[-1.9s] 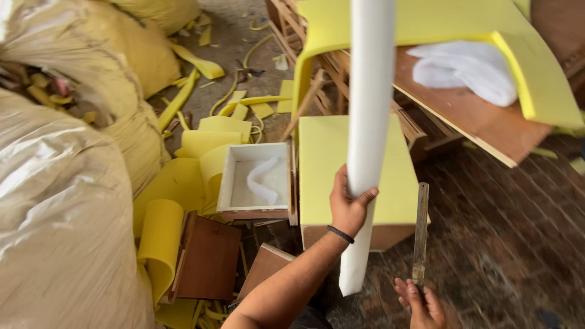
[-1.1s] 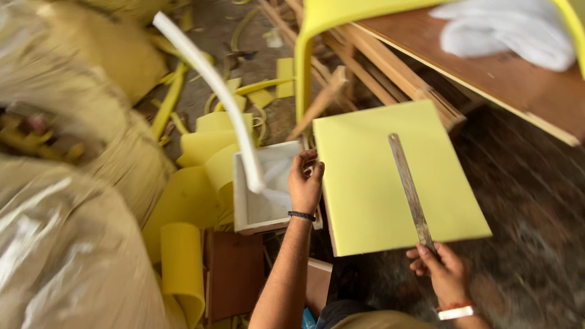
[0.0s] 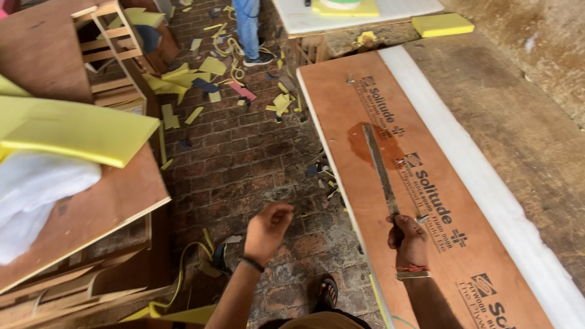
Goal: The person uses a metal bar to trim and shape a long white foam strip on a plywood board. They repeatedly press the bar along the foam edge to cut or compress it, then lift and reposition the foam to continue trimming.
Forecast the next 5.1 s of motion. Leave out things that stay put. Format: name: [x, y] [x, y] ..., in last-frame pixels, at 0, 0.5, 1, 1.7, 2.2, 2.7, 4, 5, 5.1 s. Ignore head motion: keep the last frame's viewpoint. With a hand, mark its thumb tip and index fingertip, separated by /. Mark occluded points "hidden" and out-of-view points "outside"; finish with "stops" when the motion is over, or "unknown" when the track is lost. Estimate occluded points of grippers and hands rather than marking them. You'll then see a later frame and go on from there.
long flat metal blade: [382, 178] [434, 156] [405, 85] [381, 72] [398, 97] [423, 125] [384, 144] [425, 122] [424, 117]
left hand: [289, 216]/[290, 209] [371, 156]/[371, 148] [389, 109]/[386, 100] [385, 108]/[381, 99] [383, 105]/[381, 98] [386, 104]/[384, 100] [390, 129]/[392, 128] [393, 123]/[390, 113] [395, 113]/[392, 100]
right hand: [401, 217]/[392, 219] [434, 190]/[434, 189] [413, 110]/[415, 95] [388, 96]/[386, 80] [408, 119]/[403, 103] [431, 156]/[436, 139] [400, 187]/[394, 163] [428, 157]/[438, 135] [429, 149]/[437, 129]

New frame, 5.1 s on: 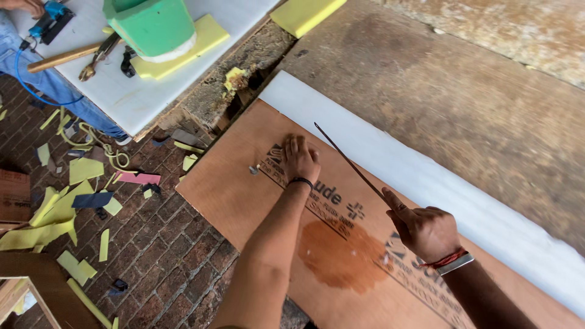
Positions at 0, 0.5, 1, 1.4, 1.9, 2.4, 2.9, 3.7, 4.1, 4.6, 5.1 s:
long flat metal blade: [358, 172] [285, 119] [268, 114] [323, 154] [399, 208] [390, 202] [472, 257] [559, 320] outside outside outside
left hand: [315, 152]/[303, 137] [309, 152]/[293, 135] [305, 154]/[292, 140] [297, 153]/[290, 138] [294, 150]/[286, 138] [426, 246]/[409, 223] [424, 261]/[397, 231] outside outside outside outside
right hand: [390, 214]/[385, 186] [309, 137]/[295, 118] [291, 131]/[276, 115] [349, 171]/[332, 153] [429, 236]/[408, 211] [407, 226]/[394, 202] [501, 286]/[480, 260] outside/[569, 323] outside outside outside

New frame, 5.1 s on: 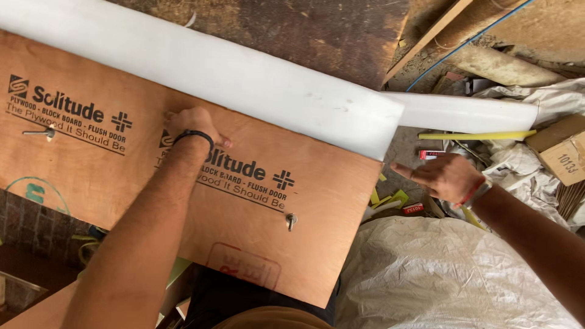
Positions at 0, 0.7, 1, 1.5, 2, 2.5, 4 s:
long flat metal blade: [382, 164] [483, 202] [428, 146] [202, 127] [45, 72] outside outside
left hand: [230, 147]/[196, 126] [231, 144]/[192, 122] [233, 135]/[199, 108] [150, 133]/[143, 115] [2, 121]/[9, 112] outside outside
right hand: [422, 175]/[393, 163] [528, 227]/[493, 207] [462, 191]/[456, 169] [240, 167]/[240, 148] [91, 119]/[95, 98] outside outside

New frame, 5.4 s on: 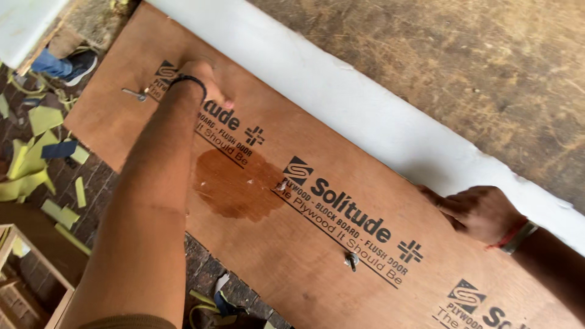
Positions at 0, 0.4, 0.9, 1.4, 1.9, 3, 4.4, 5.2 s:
long flat metal blade: [413, 185] [402, 174] [529, 253] [542, 268] [572, 292] outside outside outside
wide white foam strip: [503, 183] [503, 183] [503, 183] [503, 183] [503, 183] [503, 183] [514, 189] [532, 95]
left hand: [228, 109]/[207, 86] [365, 193]/[343, 147] [394, 216]/[355, 163] [390, 219]/[363, 189] outside outside outside outside
right hand: [447, 213]/[419, 186] [434, 196]/[409, 174] [566, 282]/[536, 254] [582, 293]/[558, 274] outside outside outside outside

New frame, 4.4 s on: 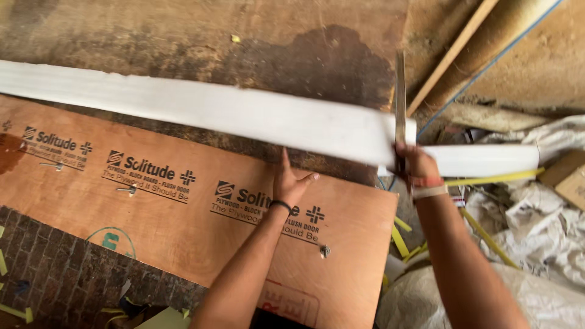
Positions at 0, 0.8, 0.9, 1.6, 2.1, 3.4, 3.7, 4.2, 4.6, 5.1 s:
long flat metal blade: [400, 110] [319, 145] [298, 155] [125, 215] [32, 322] outside outside outside outside outside
wide white foam strip: [174, 101] [134, 50] [102, 46] outside outside hidden hidden hidden hidden hidden
left hand: [319, 171]/[277, 142] [188, 130]/[146, 124] [157, 141]/[109, 134] outside outside outside outside outside outside outside
right hand: [399, 143]/[397, 140] [324, 181]/[319, 184] [300, 187]/[296, 189] [132, 243]/[138, 243] outside outside outside/[3, 245] outside outside outside

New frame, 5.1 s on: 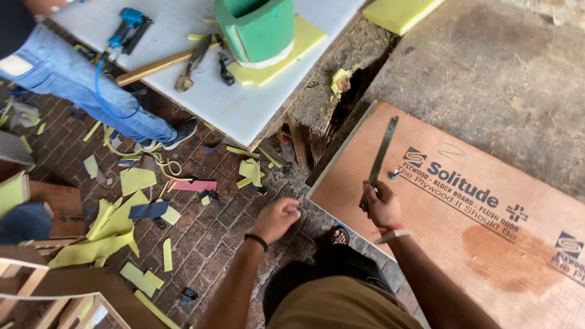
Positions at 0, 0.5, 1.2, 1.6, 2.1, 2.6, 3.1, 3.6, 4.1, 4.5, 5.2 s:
long flat metal blade: [380, 160] [364, 167] [381, 146] [346, 190] [296, 252] [267, 262] [304, 225] [337, 191] [289, 266] outside [448, 283]
left hand: [297, 215]/[295, 207] [374, 151]/[381, 144] [372, 182]/[374, 179] [381, 181]/[379, 184] [364, 189]/[373, 176] [364, 188]/[371, 172] [368, 186]/[379, 173] [362, 190]/[372, 176] [349, 180]/[383, 165] [339, 186]/[353, 177] [344, 217]/[347, 185]
right hand: [366, 185]/[363, 185] [345, 196]/[354, 191] [344, 191]/[349, 198] [335, 201]/[337, 208] [272, 284]/[290, 265] [242, 295]/[266, 277] [338, 184]/[340, 193] [323, 204]/[332, 196] [257, 305]/[280, 280] outside [415, 288]/[409, 286]

